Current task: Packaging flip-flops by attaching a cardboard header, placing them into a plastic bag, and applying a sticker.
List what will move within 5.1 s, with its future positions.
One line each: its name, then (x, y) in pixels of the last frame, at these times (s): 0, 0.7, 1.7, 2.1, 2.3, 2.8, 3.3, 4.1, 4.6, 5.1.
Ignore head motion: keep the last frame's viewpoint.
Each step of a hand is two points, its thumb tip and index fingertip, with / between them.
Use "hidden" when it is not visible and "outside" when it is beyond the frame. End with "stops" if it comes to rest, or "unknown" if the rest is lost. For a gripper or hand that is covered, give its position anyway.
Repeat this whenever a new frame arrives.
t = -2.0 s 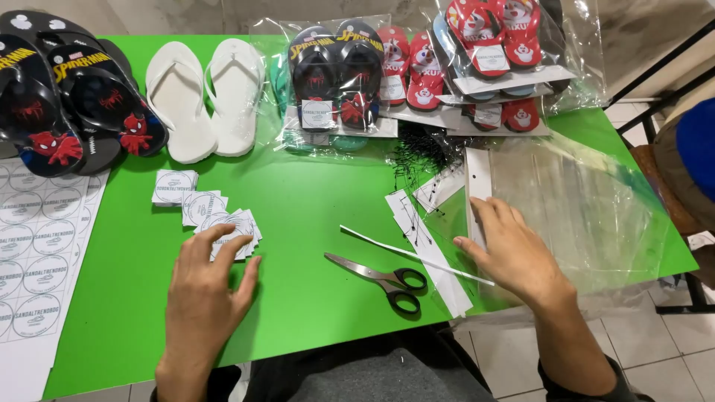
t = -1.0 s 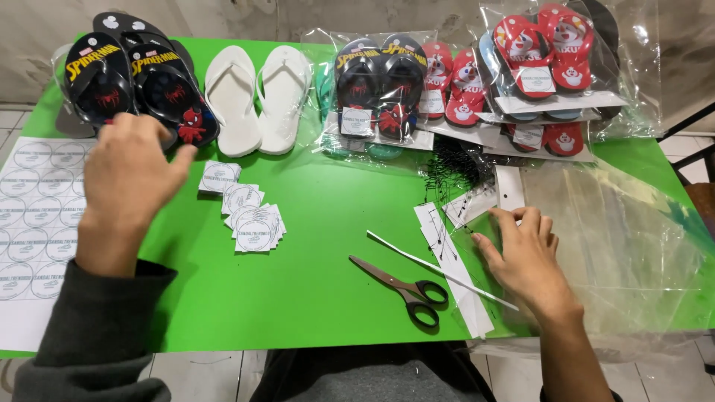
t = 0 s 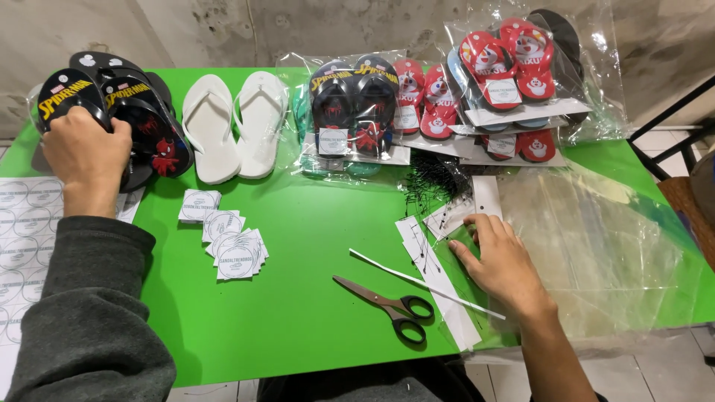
black Spider-Man flip-flop: (76, 109) (113, 78) (294, 221) (292, 219) (293, 224) (294, 232) (295, 239) (299, 243) (305, 239) (311, 237)
black Spider-Man flip-flop: (145, 123) (191, 107) (345, 246) (343, 245) (344, 246) (343, 241) (355, 237) stops
left hand: (115, 120)/(89, 131) (152, 95)/(135, 110) (329, 228)/(308, 240) (321, 222)/(293, 231) (306, 214)/(294, 209) (297, 210)/(304, 199) (303, 214)/(309, 207) (312, 220)/(314, 209) stops
right hand: (452, 242)/(464, 223) (454, 244)/(464, 225) (451, 239)/(463, 220) (453, 255)/(461, 225) (419, 290)/(419, 247) (352, 289)/(350, 243) (361, 287)/(372, 232) (456, 197)/(448, 189) (436, 222)/(433, 220) (418, 201)/(424, 200)

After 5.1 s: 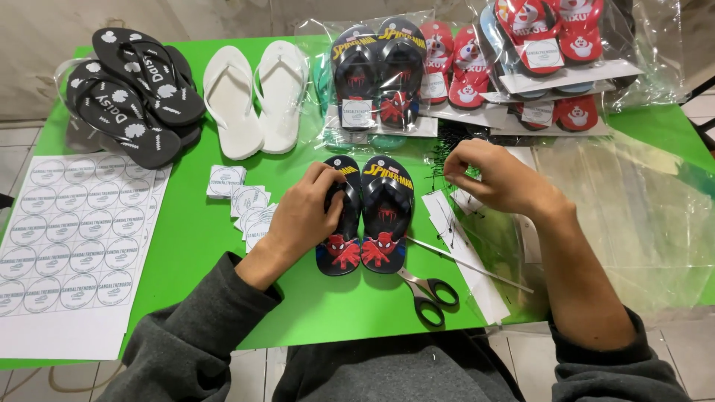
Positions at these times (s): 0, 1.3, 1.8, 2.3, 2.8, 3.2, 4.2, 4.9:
thin black loop fastener: (445, 179) hidden (374, 204) stops
left hand: (339, 197)/(343, 184) (362, 213)/(356, 208) (359, 202)/(355, 201) (373, 207)/(374, 203) (372, 204)/(372, 202) (373, 204)/(373, 202) (374, 208)/(375, 206) (375, 210)/(378, 205)
right hand: (449, 178)/(455, 177) (381, 206)/(386, 207) (390, 206)/(387, 201) (384, 204)/(380, 188) (380, 208)/(380, 193) (379, 210)/(380, 201) (380, 210)/(382, 206) (381, 205)/(382, 204)

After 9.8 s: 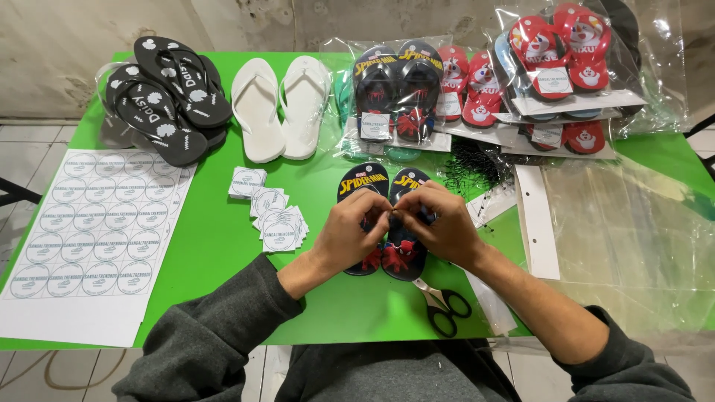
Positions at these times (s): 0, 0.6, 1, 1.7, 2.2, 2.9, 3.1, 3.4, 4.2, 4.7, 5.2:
clear plastic bag with white header: (612, 221) (612, 221) (612, 221) (612, 221) (616, 234) (542, 131) (470, 117) (425, 143) (412, 144) (412, 138) (416, 132)
left hand: (386, 211)/(391, 209) (372, 203)/(369, 201) (318, 181)/(302, 183) (316, 217)/(304, 202) (324, 215)/(309, 203) (328, 196)/(318, 188) (338, 189)/(330, 179) (372, 213)/(355, 177) (363, 193)/(356, 187) (344, 184)/(349, 191) (356, 184)/(369, 179)
right hand: (395, 211)/(397, 206) (398, 209)/(399, 208) (411, 204)/(414, 201) (497, 170)/(508, 158) (533, 187)/(539, 178) (533, 154)/(518, 162) (460, 173)/(453, 175) (418, 203)/(409, 206) (418, 200)/(414, 189) (442, 184)/(417, 184) (445, 179)/(416, 188)

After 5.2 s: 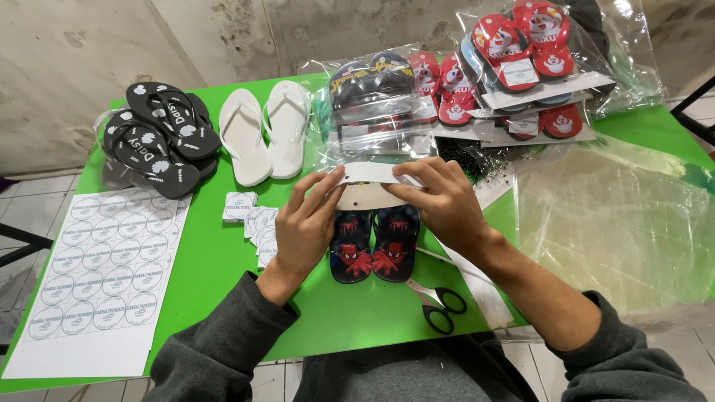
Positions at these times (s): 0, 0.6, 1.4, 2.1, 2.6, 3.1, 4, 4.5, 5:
black Spider-Man flip-flop: (351, 231) (351, 231) (351, 231) (361, 226) (372, 238) (400, 292) (381, 243) (383, 237) (374, 240)
black Spider-Man flip-flop: (395, 229) (395, 229) (397, 225) (410, 224) (407, 215) (396, 235) (403, 216) (411, 216) (411, 220)
clear plastic bag with white header: (371, 136) (360, 138) (360, 129) (369, 125) (358, 126) (349, 129) (336, 132) (336, 141) (332, 141)
left hand: (333, 192)/(345, 186) (331, 198)/(349, 193) (313, 197)/(326, 171) (326, 192)/(333, 168) (322, 189)/(326, 161) (312, 184)/(320, 160) (351, 206)/(360, 187) (363, 217)/(380, 198) (354, 213)/(373, 190)
right hand: (416, 177)/(389, 189) (404, 184)/(388, 188) (386, 241)/(391, 241) (383, 226)/(401, 227) (383, 222)/(401, 215) (410, 260)/(418, 255) (394, 215)/(413, 221) (392, 214)/(413, 220) (388, 218)/(408, 221)

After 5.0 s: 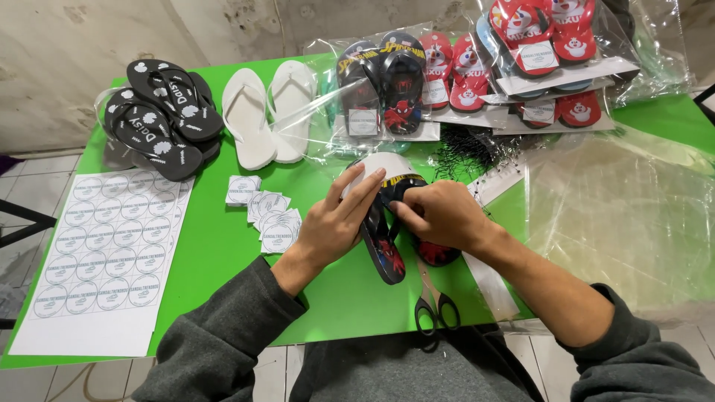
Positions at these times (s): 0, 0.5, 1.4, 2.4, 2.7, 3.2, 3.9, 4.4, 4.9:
black Spider-Man flip-flop: (380, 229) (376, 230) (366, 227) (363, 227) (363, 225) (361, 223) (356, 218) stops
black Spider-Man flip-flop: (418, 210) (422, 213) (414, 221) (416, 223) (412, 225) (406, 222) (399, 216) stops
clear plastic bag with white header: (341, 125) (345, 122) (352, 119) (363, 122) stops
left hand: (361, 202)/(381, 178) (359, 198)/(380, 177) (354, 190)/(375, 174) (354, 188)/(374, 170) (351, 188)/(371, 169) (352, 186)/(368, 169) (349, 183)/(362, 166) (356, 226)/(359, 170) (351, 300)/(358, 167)
right hand: (395, 207)/(415, 211) (449, 191)/(435, 169) (434, 206)/(409, 169) (446, 226)/(412, 165) (439, 231)/(410, 157) (432, 227)/(408, 162) (422, 215)/(403, 165) stops

